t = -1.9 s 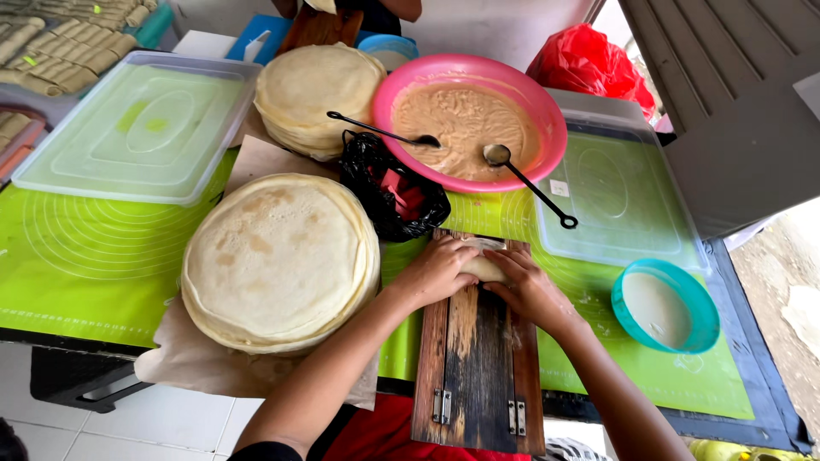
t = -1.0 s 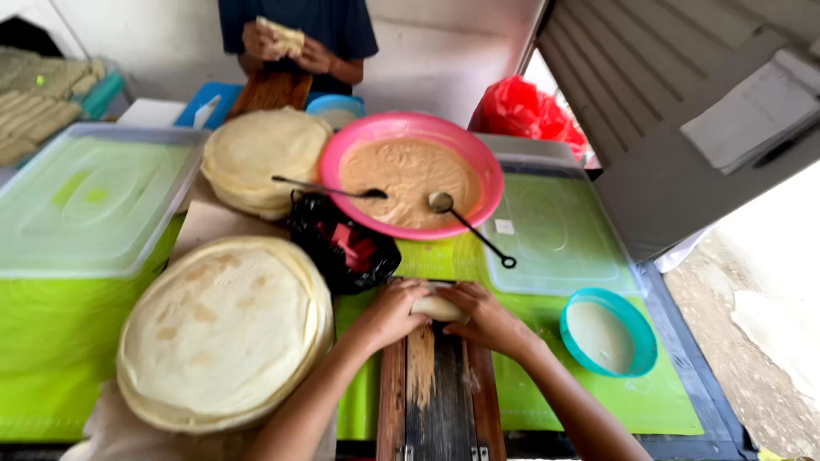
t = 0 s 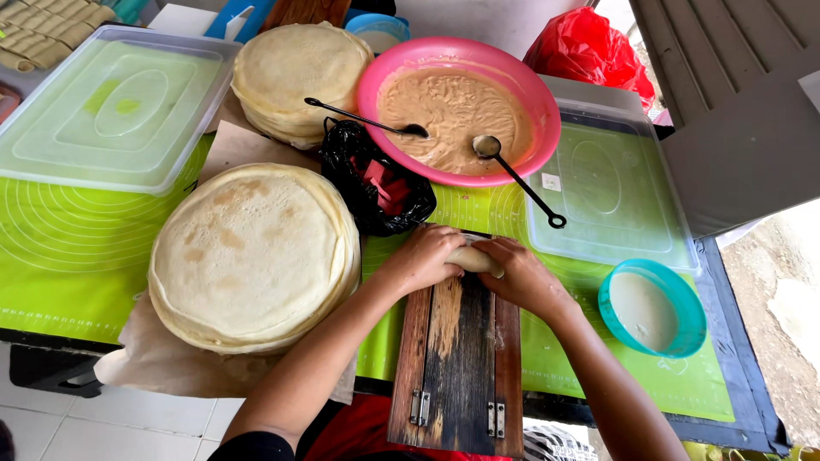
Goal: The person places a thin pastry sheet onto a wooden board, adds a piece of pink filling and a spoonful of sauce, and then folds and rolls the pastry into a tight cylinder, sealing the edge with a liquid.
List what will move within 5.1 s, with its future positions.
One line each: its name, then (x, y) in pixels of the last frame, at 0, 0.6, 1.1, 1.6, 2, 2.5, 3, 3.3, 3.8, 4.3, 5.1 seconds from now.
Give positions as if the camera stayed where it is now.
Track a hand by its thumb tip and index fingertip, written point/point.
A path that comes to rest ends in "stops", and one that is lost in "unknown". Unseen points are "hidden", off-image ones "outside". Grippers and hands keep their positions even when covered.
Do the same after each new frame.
rolled filled pastry: (470, 259) (462, 343) (470, 373) (476, 375) stops
left hand: (463, 272)/(466, 247) (451, 357)/(451, 335) (452, 397)/(460, 354) (458, 397)/(466, 356) (457, 398)/(456, 350) (453, 401)/(440, 333) (451, 403)/(433, 339) stops
right hand: (481, 275)/(472, 247) (487, 354)/(469, 331) (508, 396)/(509, 343) (682, 323)/(640, 283) (634, 327)/(626, 299) (506, 341)/(459, 326) (503, 327)/(439, 332) (512, 329)/(447, 323) (557, 359)/(482, 330) (625, 303)/(625, 307) (569, 371)/(499, 336)

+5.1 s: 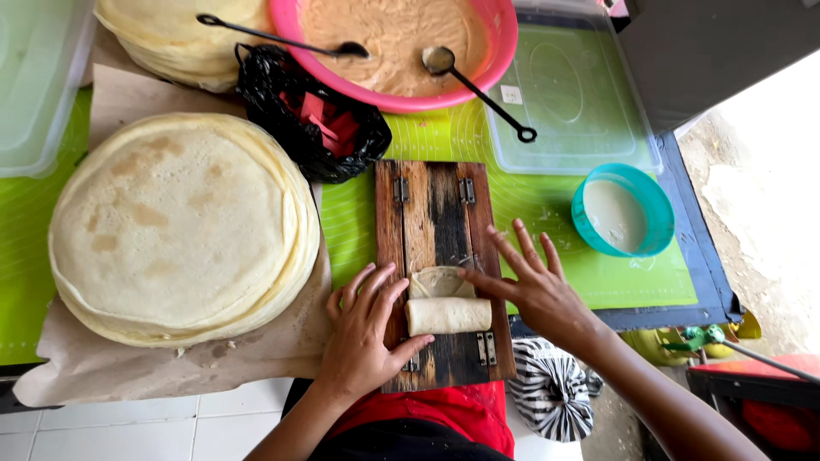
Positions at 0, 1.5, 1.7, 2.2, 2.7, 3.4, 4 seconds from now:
rolled filled pastry: (448, 315) (448, 313) (445, 296) (440, 280) (436, 263) (444, 263) (447, 264)
left hand: (433, 338)/(406, 284) (440, 331)/(432, 300) (442, 314)/(429, 282) (430, 290)/(429, 251) (429, 290)/(428, 248) (442, 270)/(432, 254) (443, 271)/(441, 261)
right hand: (541, 287)/(468, 267) (466, 262)/(402, 273) (507, 241)/(439, 230) (460, 301)/(448, 263) (440, 290)/(441, 237) (457, 255)/(432, 211) (457, 265)/(434, 241)

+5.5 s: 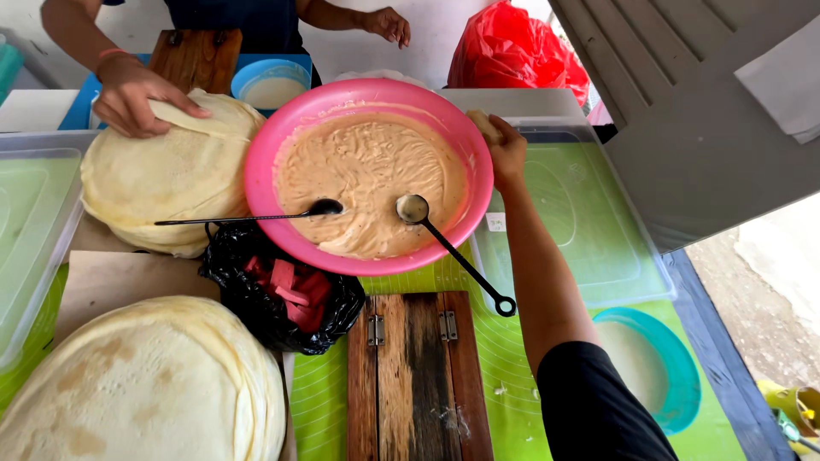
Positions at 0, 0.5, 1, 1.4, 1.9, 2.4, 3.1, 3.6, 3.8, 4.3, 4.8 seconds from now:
thin round pastry sheet: (122, 410) (122, 410) (122, 410) (122, 410) (122, 410) (134, 414) (120, 422) (113, 425) (110, 427) (100, 428) (83, 404)
right hand: (483, 136)/(494, 120) (498, 171)/(517, 140) (548, 118)/(573, 73) outside outside outside outside outside outside outside (162, 422)/(161, 410)

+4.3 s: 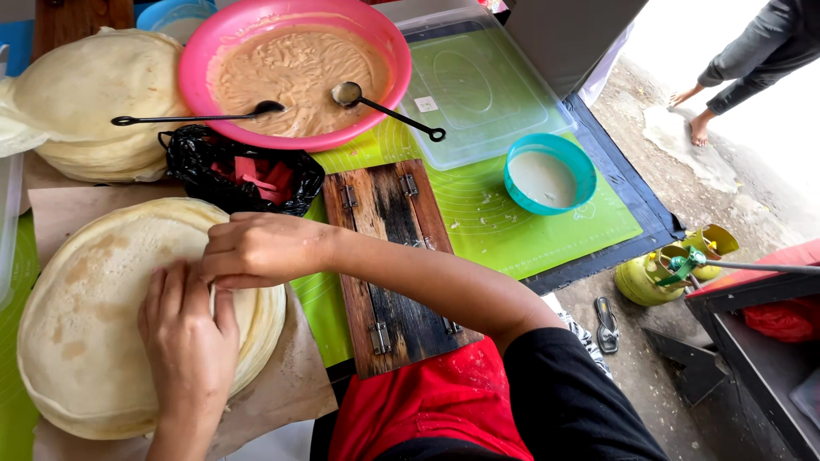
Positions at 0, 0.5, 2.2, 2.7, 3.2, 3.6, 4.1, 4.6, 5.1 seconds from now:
thin round pastry sheet: (135, 314) (110, 307) hidden hidden hidden (397, 282) (393, 285) (418, 261) (392, 262)
left hand: (226, 289)/(196, 268) (162, 285)/(164, 263) unknown
right hand: (214, 285)/(213, 275) (195, 254)/(192, 248) (447, 282)/(433, 274) (445, 285)/(432, 280) (425, 323)/(390, 290) (465, 264)/(402, 259) (431, 250)/(400, 269) (436, 263)/(407, 183) (424, 248)/(415, 245)

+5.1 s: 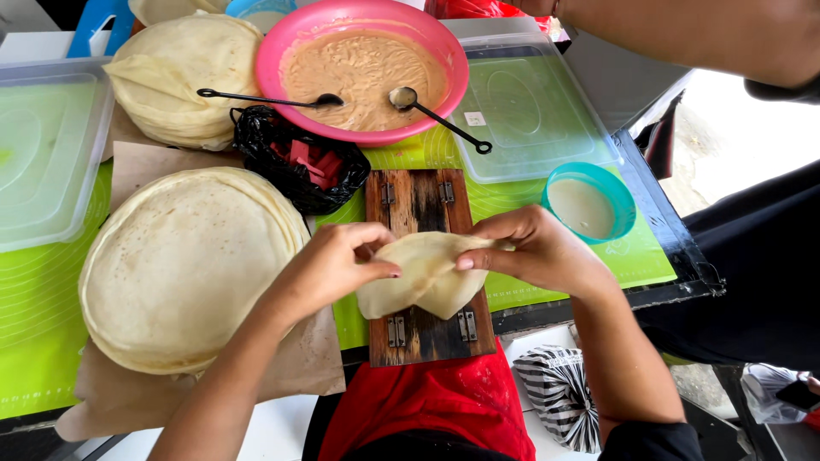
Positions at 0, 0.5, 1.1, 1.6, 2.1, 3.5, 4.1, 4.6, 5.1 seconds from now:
thin round pastry sheet: (425, 273) (433, 247) (422, 214) (415, 241) (432, 296) (421, 199) (417, 235) (420, 245) (420, 245)
left hand: (402, 271)/(400, 248) (378, 221)/(377, 219) (376, 241)/(388, 233) (366, 281)/(382, 272) (371, 282)/(381, 276) (372, 240)/(377, 235) (368, 295)/(376, 293) (390, 346)/(392, 317) (387, 367)/(362, 320)
right hand: (466, 264)/(457, 260) (520, 222)/(519, 232) (495, 237)/(463, 232) (483, 286)/(449, 281) (514, 277)/(504, 263) (495, 222)/(487, 210) (487, 283)/(460, 284) (489, 316)/(478, 300) (482, 334)/(490, 300)

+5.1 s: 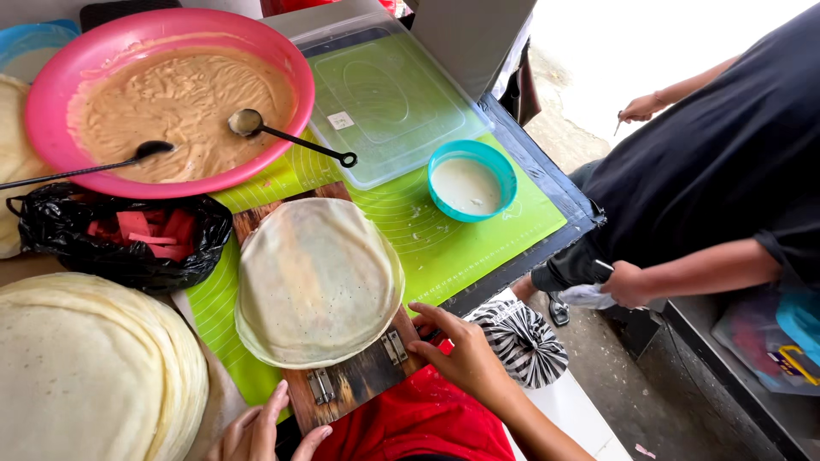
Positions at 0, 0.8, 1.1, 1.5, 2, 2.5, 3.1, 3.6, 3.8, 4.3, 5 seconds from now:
left hand: (327, 419)/(281, 383) (329, 384)/(279, 354) (316, 378)/(293, 351) (296, 378)/(296, 355) (299, 368)/(300, 358) (300, 365)/(303, 358) (300, 359)/(300, 353) (297, 357)/(300, 348) (306, 357)/(302, 343) (299, 358)/(303, 345) (298, 362)/(301, 356)
right hand: (412, 346)/(409, 309) (413, 284)/(409, 274) (407, 299)/(404, 285) (401, 306)/(395, 293) (408, 297)/(397, 290) (410, 292)/(400, 289) (404, 301)/(396, 296) (403, 304)/(393, 298) (403, 304)/(394, 297) (402, 304)/(393, 294) (404, 305)/(402, 301)

